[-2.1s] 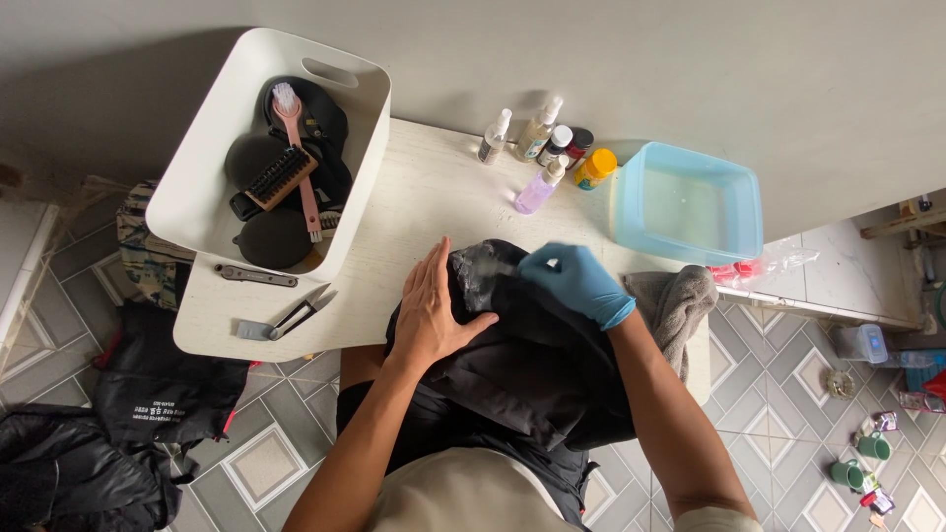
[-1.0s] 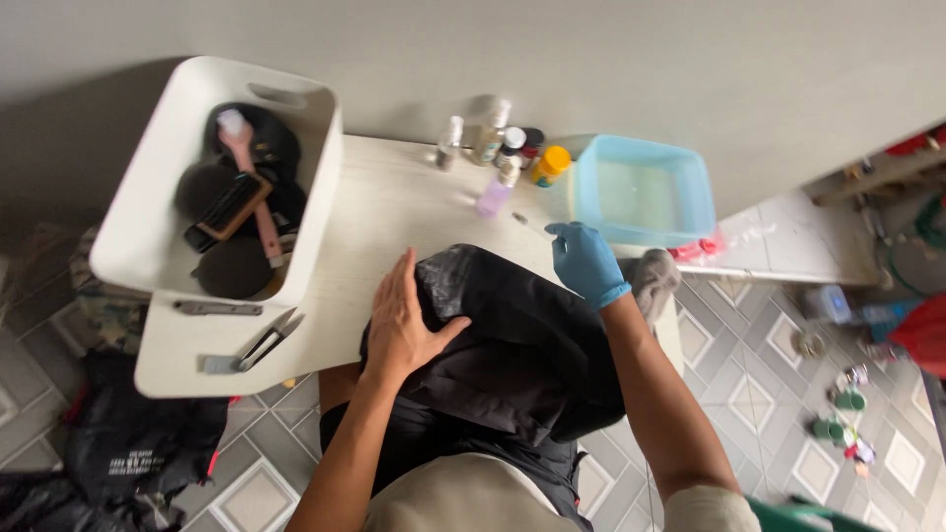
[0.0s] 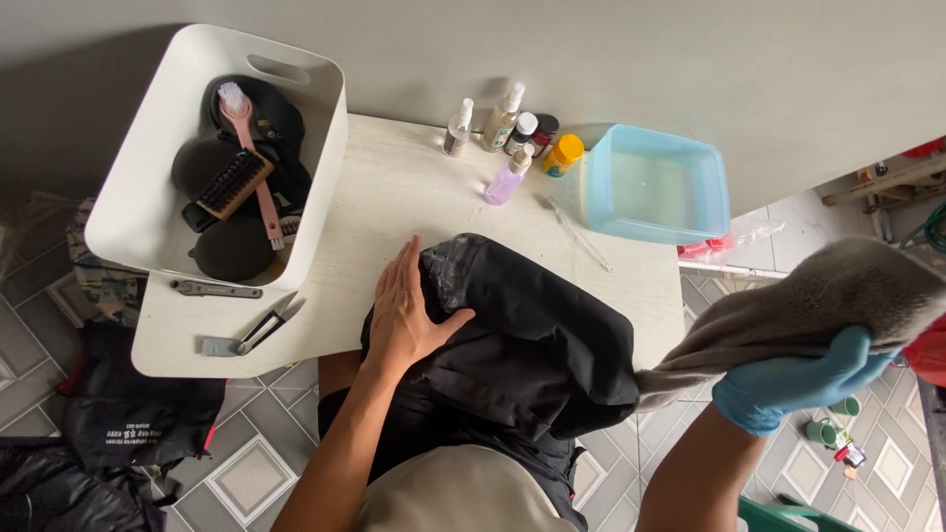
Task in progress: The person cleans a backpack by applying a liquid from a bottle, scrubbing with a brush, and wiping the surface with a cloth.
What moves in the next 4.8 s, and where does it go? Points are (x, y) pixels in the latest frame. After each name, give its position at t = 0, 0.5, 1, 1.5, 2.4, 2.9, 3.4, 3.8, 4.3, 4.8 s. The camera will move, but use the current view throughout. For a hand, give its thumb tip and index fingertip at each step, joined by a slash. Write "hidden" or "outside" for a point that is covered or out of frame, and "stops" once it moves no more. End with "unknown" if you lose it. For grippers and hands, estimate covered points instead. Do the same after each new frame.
black backpack: (510, 340) (478, 363) (473, 363) (476, 361) (479, 373) (486, 362) (480, 370) (472, 377) stops
grey cloth towel: (813, 310) (581, 329) (607, 335) (599, 293) (578, 300) (575, 293) (460, 285) (561, 305) (596, 323) (441, 272)
left hand: (475, 312)/(414, 241) (468, 312)/(411, 237) (472, 313)/(407, 236) (471, 312)/(411, 236) (471, 312)/(407, 233) (424, 287)/(418, 236) (421, 277)/(424, 241) stops
right hand: (847, 329)/(906, 292) (447, 282)/(425, 253) (477, 263)/(476, 248) (456, 220)/(451, 201) (461, 268)/(432, 247) (461, 264)/(437, 246) (477, 298)/(453, 284) (480, 335)/(457, 337) (465, 250)/(449, 242) (463, 270)/(431, 269)

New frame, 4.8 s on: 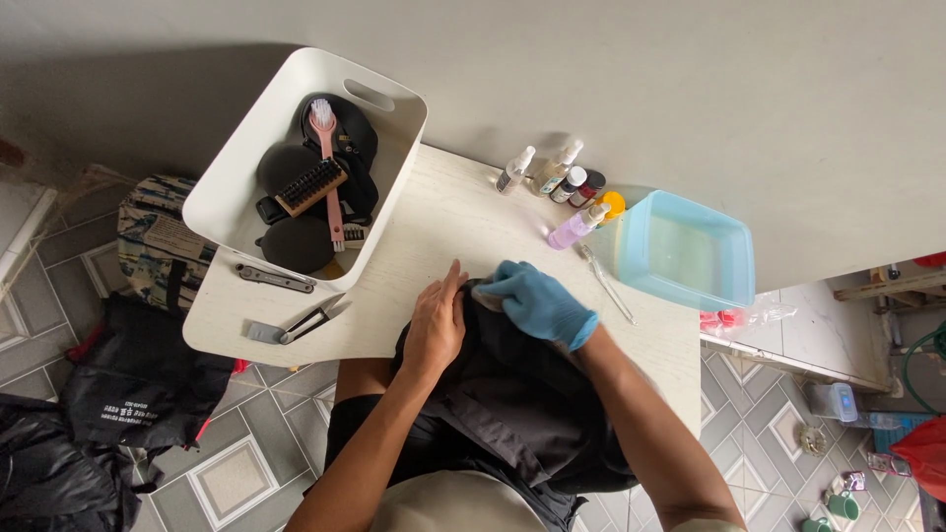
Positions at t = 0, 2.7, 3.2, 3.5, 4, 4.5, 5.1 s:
black backpack: (510, 396) (716, 459) (716, 459) (716, 459) (716, 459) (550, 401) outside
grey cloth towel: (488, 297) (907, 421) (789, 422) (740, 389) (646, 327) (696, 392) (696, 392)
left hand: (460, 294)/(458, 260) (694, 370)/(682, 347) (665, 362)/(686, 338) (735, 456)/(792, 382) (585, 460)/(597, 446) (450, 375)/(442, 345) (410, 466)/(378, 368)
right hand: (502, 300)/(470, 295) outside outside unknown

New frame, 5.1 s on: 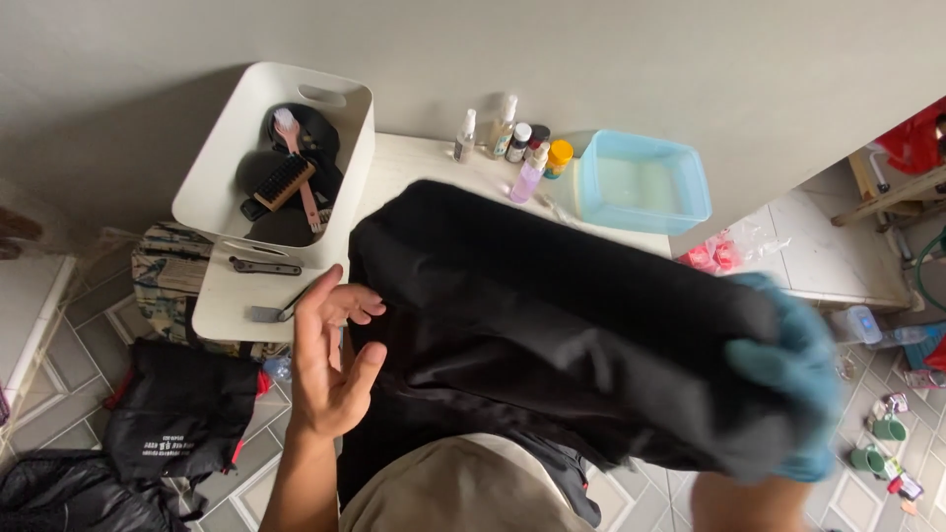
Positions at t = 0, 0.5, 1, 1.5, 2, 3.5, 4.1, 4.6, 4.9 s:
black backpack: (554, 325) (519, 302) (496, 287) (480, 276) (477, 257) (457, 234) (304, 268) (439, 238) (505, 226)
left hand: (377, 343)/(338, 271) (404, 322)/(413, 300) (426, 327)/(459, 230) (341, 267)/(336, 234) (362, 301)/(303, 249) (340, 308)/(307, 254) (357, 314)/(322, 260) (375, 254)/(359, 214) (381, 251)/(358, 208)

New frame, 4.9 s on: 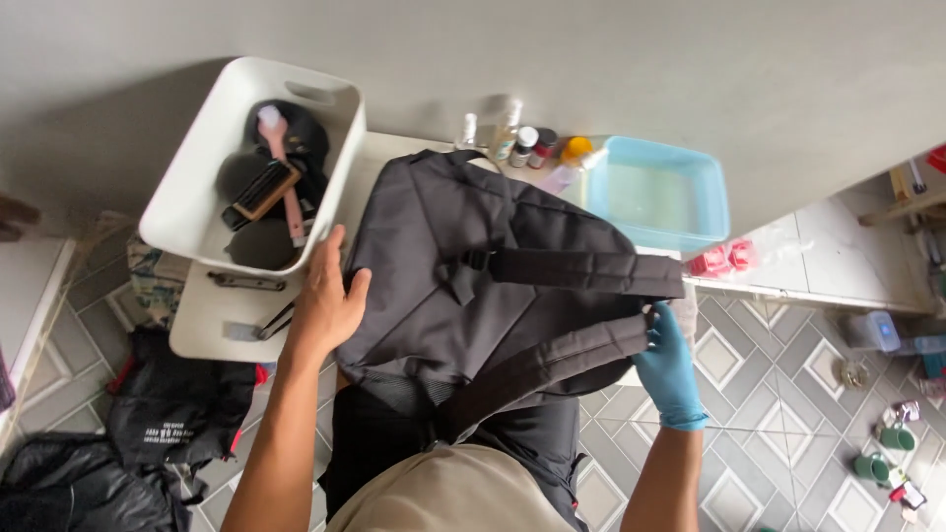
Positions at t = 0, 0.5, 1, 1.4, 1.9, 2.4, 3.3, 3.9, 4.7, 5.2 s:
black backpack: (488, 288) (511, 273) (514, 275) (508, 279) (505, 280) (497, 282) (481, 274) (484, 281) stops
purple spray bottle: (562, 177) (562, 177) (557, 182) (543, 168) (547, 159) stops
left hand: (367, 273)/(344, 226) (550, 293)/(551, 244) (454, 256)/(431, 238) (456, 256)/(430, 238) (509, 405)/(484, 358) (439, 322)/(416, 314) (315, 334)/(339, 275) (368, 134)/(352, 113) (334, 137)/(332, 143) (432, 189)/(417, 152)
right hand: (622, 337)/(644, 297) (677, 247)/(688, 200) (575, 178)/(567, 171) (556, 163)/(550, 146) (585, 198)/(584, 142) (598, 341)/(596, 298) (596, 344)/(608, 302) (539, 316)/(558, 278) (624, 321)/(651, 293) (608, 312)/(640, 294)

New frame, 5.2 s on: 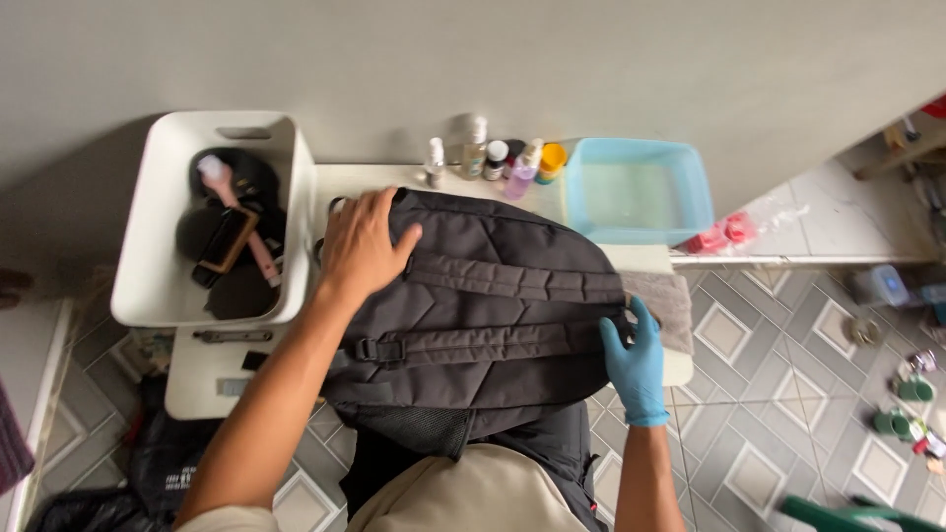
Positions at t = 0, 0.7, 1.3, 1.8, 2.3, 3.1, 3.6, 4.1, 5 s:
grey cloth towel: (662, 307) (656, 294) (865, 422) (742, 324) (762, 314) (693, 324) (675, 269) (663, 271) (654, 265)
left hand: (410, 222)/(390, 185) (561, 392)/(587, 332) (627, 396)/(644, 348) (678, 317)/(668, 325) (645, 306)/(655, 276) (649, 267)/(650, 262) (661, 283)/(656, 278) (625, 292)/(621, 298) (631, 305)/(646, 304)
right hand: (602, 322)/(633, 299) (653, 323)/(664, 296) outside (843, 345)/(908, 324) (808, 319)/(793, 323) (620, 299)/(624, 286) (652, 284)/(661, 279) (636, 303)/(657, 297) (669, 272)/(663, 251)

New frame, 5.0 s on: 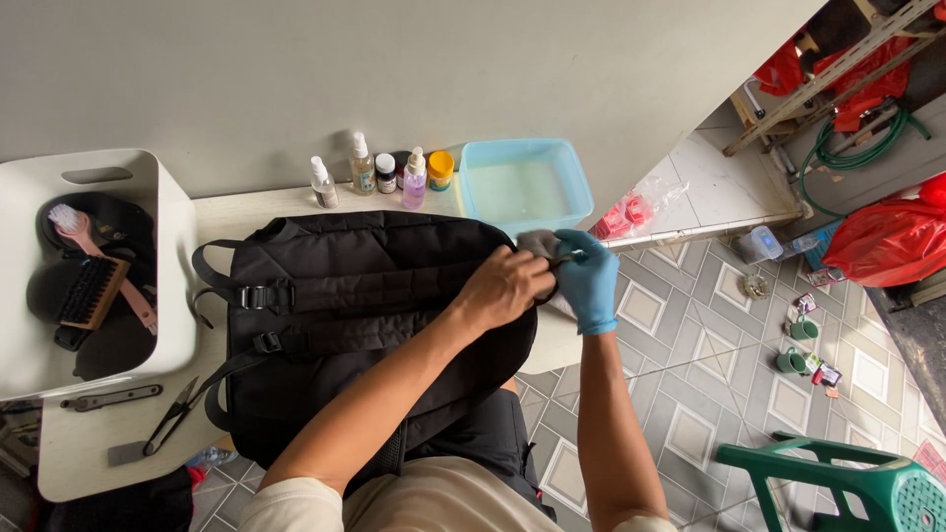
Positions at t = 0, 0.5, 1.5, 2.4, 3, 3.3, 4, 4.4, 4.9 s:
black backpack: (377, 328) (377, 336) (379, 326) (370, 327) (353, 323) (347, 325) (336, 320) (328, 318) (382, 314)
grey cloth towel: (541, 248) (547, 274) (557, 245) (575, 264) stops
left hand: (529, 289)/(541, 286) (544, 278)/(534, 261) (554, 246)/(558, 233) (538, 303)/(552, 265) (334, 340)/(331, 302) (268, 363)/(237, 312) (277, 354)/(235, 298) (274, 332)/(236, 282) (164, 452)/(169, 435)
right hand: (560, 253)/(551, 234) (557, 260)/(559, 231) (543, 274)/(555, 254) (619, 288)/(674, 252) (547, 283)/(559, 246) (463, 292)/(475, 261) (481, 283)/(482, 256) (471, 282)/(472, 257) (479, 283)/(484, 259)

